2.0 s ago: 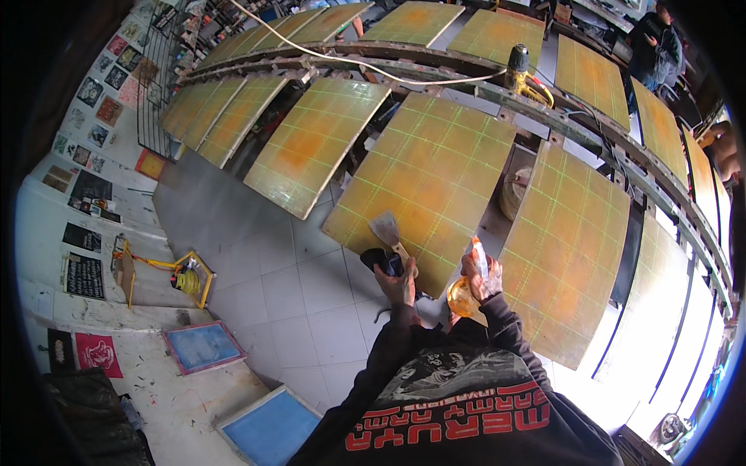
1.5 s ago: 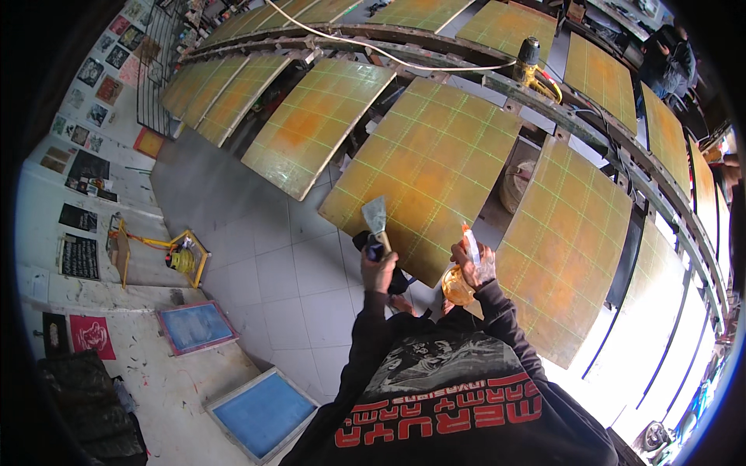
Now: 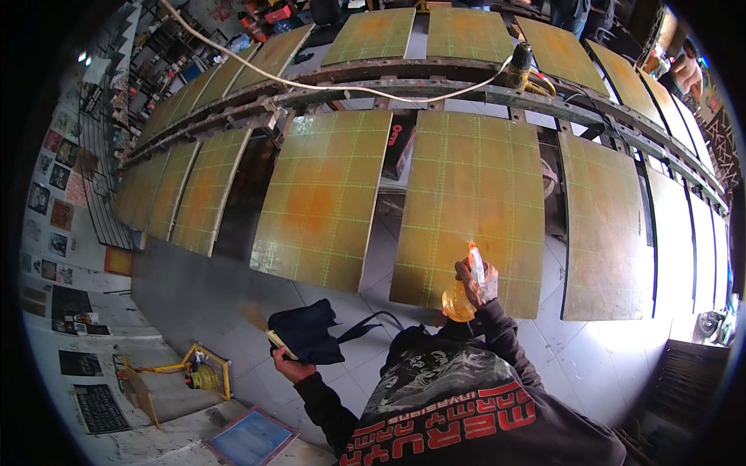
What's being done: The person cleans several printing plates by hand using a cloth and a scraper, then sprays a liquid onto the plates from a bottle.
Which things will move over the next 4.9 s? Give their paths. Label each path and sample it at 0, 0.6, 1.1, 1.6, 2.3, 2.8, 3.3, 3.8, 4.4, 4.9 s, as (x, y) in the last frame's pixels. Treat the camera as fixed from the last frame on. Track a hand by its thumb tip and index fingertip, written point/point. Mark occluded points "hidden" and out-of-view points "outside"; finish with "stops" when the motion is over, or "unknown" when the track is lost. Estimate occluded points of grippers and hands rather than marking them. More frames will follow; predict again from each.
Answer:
orange spray bottle: (463, 291) (482, 282) (446, 278) (446, 267) (466, 299) (463, 343) (509, 349) (575, 307) (612, 283) (612, 283)
metal scraper with pale handle: (266, 330) (246, 310) (236, 302) (247, 283) (246, 281) (246, 278) (233, 277) (268, 333) (331, 348) (381, 321)
navy blue cloth: (308, 331) (292, 310) (275, 304) (250, 285) (252, 282) (250, 280) (245, 283) (307, 325) (374, 346) (409, 327)
left hand: (279, 348)/(279, 334) (256, 302)/(265, 300) (242, 291)/(248, 290) (254, 274)/(248, 273) (258, 271)/(255, 271) (262, 265)/(254, 268) (237, 267)/(236, 267) (287, 312)/(300, 313) (339, 356)/(348, 342) (383, 355)/(370, 337)
right hand: (461, 265)/(465, 268) (479, 261)/(482, 263) (449, 257)/(454, 260) (459, 244)/(463, 247) (478, 273)/(480, 278) (468, 319)/(474, 322) (523, 325)/(523, 324) (584, 287)/(589, 282) (603, 293)/(637, 294) (439, 352)/(440, 331)

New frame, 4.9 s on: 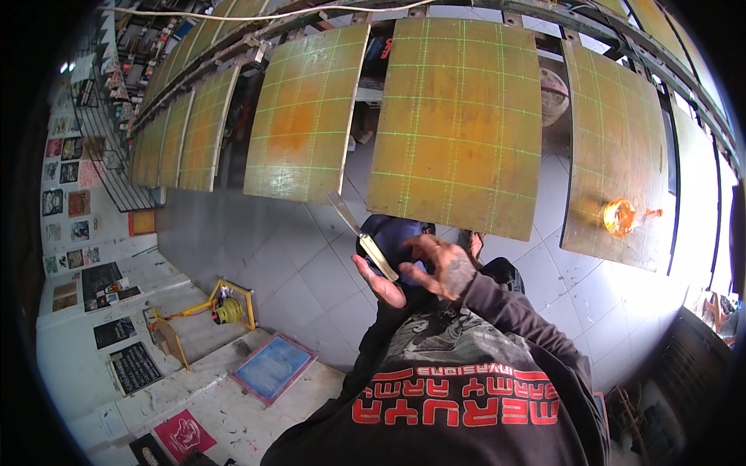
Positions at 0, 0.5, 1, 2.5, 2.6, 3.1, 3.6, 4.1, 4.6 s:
metal scraper with pale handle: (360, 235) (356, 214) (377, 204) (338, 170) (322, 172) (311, 189) (316, 189) (332, 183) (316, 183)
navy blue cloth: (390, 241) (382, 233) (361, 227) (349, 195) (337, 192) (331, 200) (327, 204) (342, 200) (340, 211)
left hand: (360, 271)/(352, 252) (350, 255)/(350, 240) (339, 224)/(351, 211) (322, 182)/(333, 175) (307, 180)/(319, 174) (303, 194)/(306, 182) (314, 201)/(310, 196) (336, 201)/(325, 199) (320, 193)/(311, 188)
right hand: (408, 269)/(412, 246) (364, 256)/(373, 237) (377, 237)/(378, 231) (420, 231)/(412, 227) (402, 206)/(383, 206) (364, 212)/(350, 205) (354, 197)/(361, 206) (323, 209)/(333, 209) (358, 221)/(362, 209)

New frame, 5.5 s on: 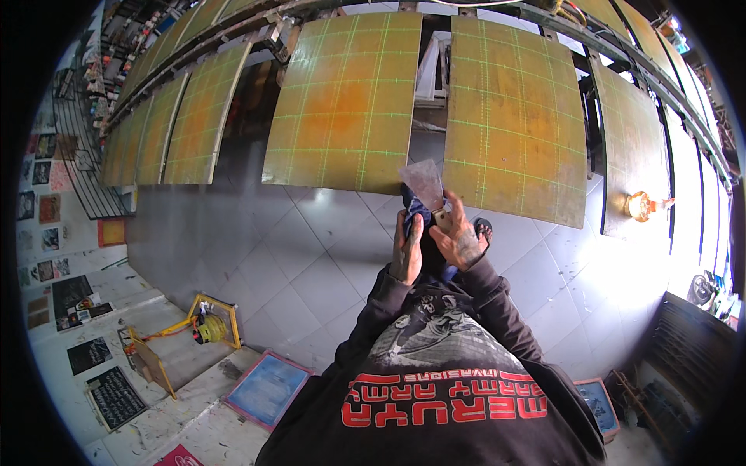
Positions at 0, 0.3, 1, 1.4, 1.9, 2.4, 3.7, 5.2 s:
metal scraper with pale handle: (430, 198) (494, 201) (516, 198) (515, 183) (477, 200) (481, 148) (498, 153) (476, 114)
navy blue cloth: (417, 217) (385, 217) (311, 213) (305, 199) (308, 200) (314, 200) (257, 196) (269, 191)
left hand: (419, 228)/(415, 204) (338, 212)/(350, 203) (277, 204)/(288, 194) (264, 181)/(264, 185) (265, 178)/(261, 190) (266, 176)/(260, 190) (262, 190)/(262, 198) (268, 192)/(270, 197)
right hand: (437, 229)/(452, 191) (490, 226)/(499, 198) (519, 213)/(520, 199) (516, 200)/(518, 185) (482, 222)/(483, 198) (482, 166)/(487, 146) (517, 171)/(500, 149) (471, 121)/(480, 126)

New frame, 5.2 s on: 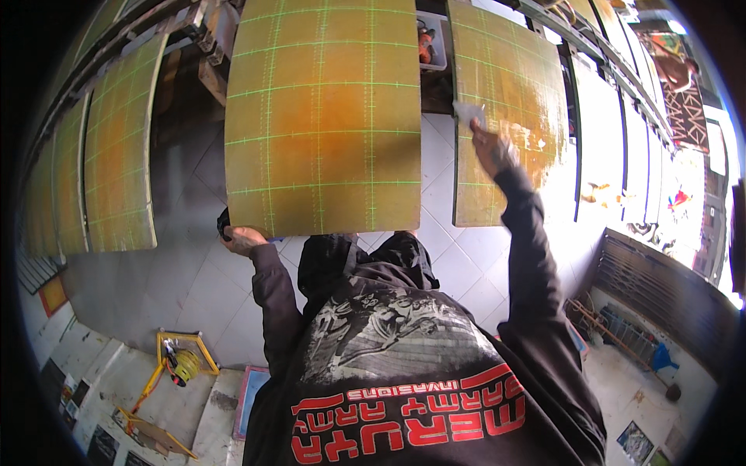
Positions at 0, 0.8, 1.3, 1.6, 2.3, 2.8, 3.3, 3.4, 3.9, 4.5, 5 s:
metal scraper with pale handle: (473, 119) (469, 234) (476, 207) (483, 160) (500, 135) (474, 221) (475, 217) (471, 211) (472, 178) (497, 160) (484, 203)
navy blue cloth: (224, 224) (223, 225) (222, 227) (221, 229) (212, 234) (210, 239) (213, 236) (213, 239) (216, 226) (231, 219) (229, 225)
right hand: (471, 129)/(474, 130) (470, 258)/(472, 238) (474, 230)/(477, 209) (484, 173)/(483, 160) (503, 158)/(498, 138) (478, 247)/(476, 226) (475, 244)/(475, 222) (474, 240)/(473, 216) (476, 204)/(474, 181) (508, 195)/(506, 157) (484, 234)/(487, 208)

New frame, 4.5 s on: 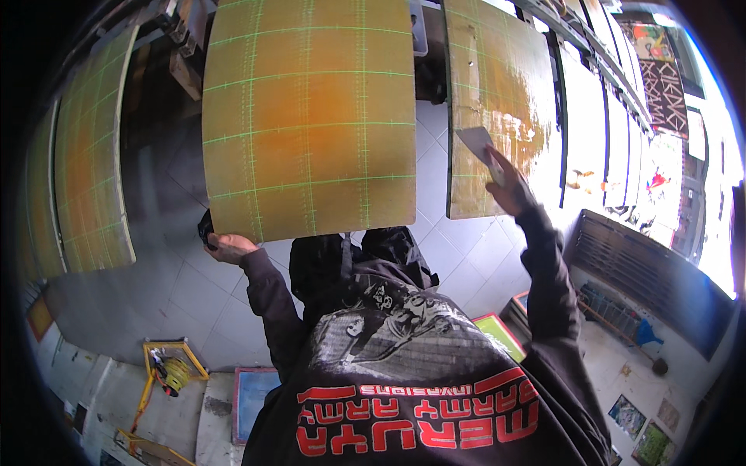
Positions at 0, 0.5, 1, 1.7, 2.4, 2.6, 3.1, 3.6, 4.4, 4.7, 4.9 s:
metal scraper with pale handle: (481, 149) (469, 193) (472, 117) (469, 85) (455, 21) (460, 16) (479, 214) (488, 119) (492, 80) (482, 38) (488, 39)
navy blue cloth: (206, 228) (204, 235) (203, 239) (198, 241) (194, 238) (192, 238) (187, 241) (191, 232) (196, 244) (194, 251) (195, 242)
left hand: (207, 232)/(208, 233) (206, 236)/(211, 236) (204, 242)/(211, 240) (200, 242)/(201, 236) (197, 234)/(197, 232) (195, 236)/(196, 238) (194, 230)/(197, 233) (192, 232)/(194, 232) (196, 244)/(195, 239) (196, 248)/(200, 240) (196, 240)/(198, 231)
right hand: (493, 185)/(491, 146) (470, 224)/(472, 198) (480, 148)/(477, 128) (475, 108)/(467, 88) (460, 38)/(456, 30) (465, 30)/(460, 16) (484, 238)/(479, 218) (490, 138)/(487, 126) (494, 91)/(488, 82) (488, 53)/(480, 40) (497, 53)/(491, 37)

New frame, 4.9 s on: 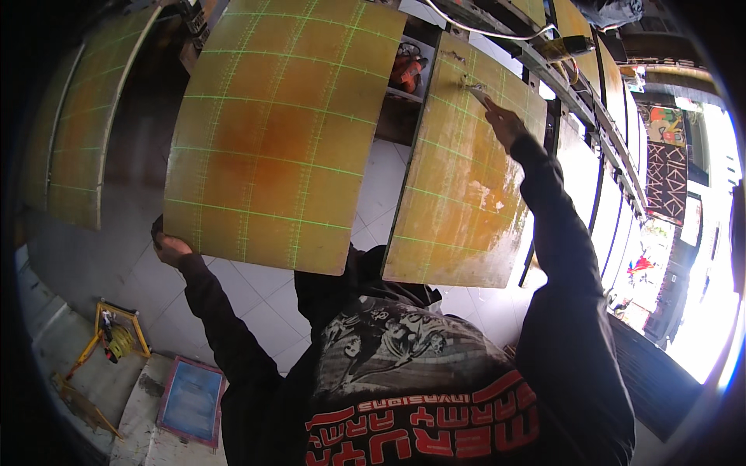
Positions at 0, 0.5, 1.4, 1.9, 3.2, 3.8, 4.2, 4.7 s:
metal scraper with pale handle: (481, 97) (433, 274) (463, 192) (471, 114) (468, 234) (482, 188) (491, 106) (481, 264)
navy blue cloth: (157, 231) (156, 230) (159, 236) (158, 235) (156, 232) (151, 239) (145, 234) (138, 241)
left hand: (158, 230)/(163, 221) (161, 229)/(161, 226) (158, 240)/(162, 228) (159, 236)/(169, 222) (164, 223)/(166, 223) (153, 236)/(158, 231) (150, 230)/(154, 225) (145, 225)/(146, 228)
right hand: (486, 113)/(485, 95) (435, 301)/(434, 284) (465, 216)/(465, 198) (472, 137)/(471, 119) (470, 254)/(469, 237) (485, 205)/(480, 188) (497, 118)/(493, 105) (485, 288)/(484, 272)

